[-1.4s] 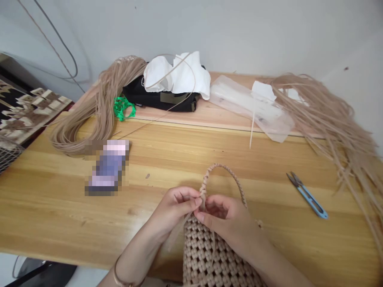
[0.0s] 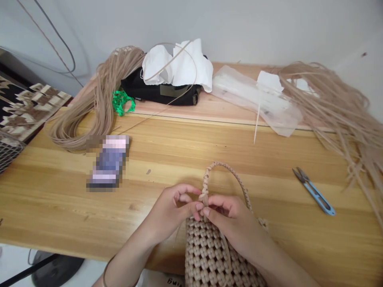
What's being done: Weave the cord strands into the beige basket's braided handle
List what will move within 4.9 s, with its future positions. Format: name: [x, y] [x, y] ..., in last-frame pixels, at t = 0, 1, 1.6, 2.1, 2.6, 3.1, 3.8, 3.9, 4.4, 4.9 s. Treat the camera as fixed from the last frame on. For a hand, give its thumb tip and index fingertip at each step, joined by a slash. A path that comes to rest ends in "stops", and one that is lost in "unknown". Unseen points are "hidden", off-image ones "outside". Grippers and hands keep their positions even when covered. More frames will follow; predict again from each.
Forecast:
left hand: [205, 203]/[202, 198] [209, 202]/[209, 211] [210, 202]/[213, 210] [209, 200]/[214, 206] [203, 206]/[208, 210] [203, 205]/[208, 212] [181, 209]/[171, 227] [173, 208]/[166, 224] [217, 198]/[217, 195] [211, 200]/[210, 210]
right hand: [203, 209]/[192, 219] [203, 207]/[192, 213] [222, 199]/[215, 182] [211, 213]/[205, 210] [224, 208]/[210, 216] [208, 201]/[208, 212] [207, 198]/[216, 217] [207, 198]/[218, 217] [209, 200]/[207, 214] [208, 200]/[208, 216]

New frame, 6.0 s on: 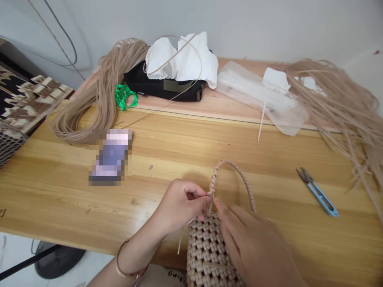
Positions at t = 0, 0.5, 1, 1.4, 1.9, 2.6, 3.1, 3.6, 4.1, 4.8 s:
left hand: [211, 201]/[210, 207] [213, 200]/[215, 210] [212, 199]/[214, 210] [212, 200]/[210, 208] [212, 201]/[210, 208] [209, 200]/[215, 203] [209, 194]/[215, 204] [212, 207]/[219, 205] [214, 207]/[214, 202] [213, 205]/[211, 199]
right hand: [233, 217]/[214, 205] [228, 230]/[210, 209] [217, 227]/[199, 212] [220, 212]/[221, 229] [218, 206]/[210, 212] [215, 200]/[216, 213] [215, 201]/[218, 214] [216, 201]/[217, 213] [219, 201]/[207, 188] [218, 203]/[218, 209]

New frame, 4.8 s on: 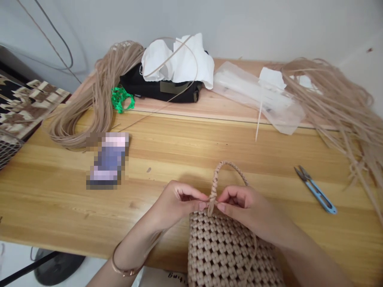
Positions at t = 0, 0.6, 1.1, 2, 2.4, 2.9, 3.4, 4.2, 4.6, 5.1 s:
left hand: [211, 206]/[210, 201] [205, 211]/[209, 214] [212, 206]/[209, 219] [214, 197]/[208, 204] [216, 196]/[207, 205] [218, 203]/[207, 201] [215, 208]/[213, 203] [204, 204]/[215, 208] [205, 201]/[213, 207] [207, 202]/[214, 202]
right hand: [217, 205]/[217, 210] [219, 206]/[218, 213] [216, 206]/[217, 213] [223, 206]/[223, 222] [220, 204]/[223, 216] [216, 198]/[210, 206] [208, 211]/[210, 210] [210, 209]/[204, 208] [208, 207]/[202, 207] [218, 210]/[218, 215]

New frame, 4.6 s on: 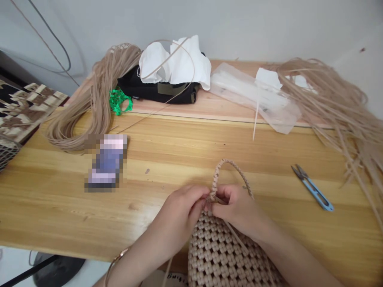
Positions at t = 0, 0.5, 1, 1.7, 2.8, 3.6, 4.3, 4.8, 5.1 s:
left hand: [203, 201]/[211, 207] [206, 202]/[212, 201] [204, 204]/[215, 207] [202, 205]/[208, 212] [209, 207]/[210, 215] [209, 204]/[211, 212] [212, 205]/[205, 219] [205, 217]/[212, 219] [206, 212]/[212, 217]
right hand: [206, 206]/[200, 207] [216, 210]/[216, 215] [229, 210]/[222, 216] [212, 203]/[215, 216] [210, 207]/[217, 218] [225, 208]/[217, 215] [211, 228]/[204, 216] [219, 214]/[214, 211] [212, 211]/[212, 220]

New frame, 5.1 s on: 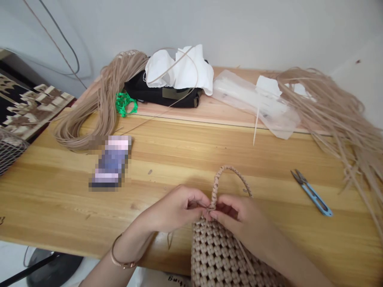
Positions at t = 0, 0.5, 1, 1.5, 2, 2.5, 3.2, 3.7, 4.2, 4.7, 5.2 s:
beige woven basket with braided handle: [226, 247] [228, 247] [231, 246] [231, 244] [232, 245] [229, 245] [231, 245] [232, 245] [233, 247] [233, 249] [234, 251]
left hand: [207, 213]/[213, 218] [202, 204]/[207, 215] [207, 203]/[208, 212] [206, 201]/[208, 213] [213, 208]/[208, 211] [212, 205]/[212, 210] [206, 209]/[208, 218] [218, 216]/[211, 209] [223, 208]/[214, 207] [223, 209]/[213, 205] [229, 208]/[216, 207]
right hand: [213, 212]/[213, 221] [219, 208]/[213, 214] [216, 208]/[211, 205] [213, 208]/[208, 204] [212, 209]/[205, 204] [219, 206]/[219, 223] [219, 202]/[223, 218] [221, 204]/[233, 219] [226, 205]/[237, 221] [227, 210]/[232, 223] [226, 218]/[233, 222]

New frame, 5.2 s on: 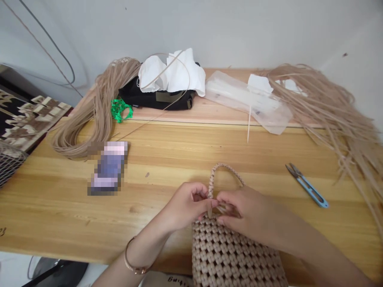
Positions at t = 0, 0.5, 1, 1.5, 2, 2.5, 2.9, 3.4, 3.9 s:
left hand: [224, 205]/[212, 205] [226, 206]/[209, 206] [224, 207]/[208, 199] [217, 208]/[213, 208] [212, 207]/[209, 203] [213, 204]/[209, 202] [213, 205]/[208, 207] [210, 204]/[209, 209] [207, 202]/[206, 214]
right hand: [223, 215]/[229, 219] [224, 204]/[230, 220] [218, 203]/[212, 203] [211, 205]/[207, 184] [206, 208]/[205, 182] [209, 207]/[209, 183] [215, 205]/[215, 217] [219, 205]/[229, 224] [213, 200]/[219, 216]

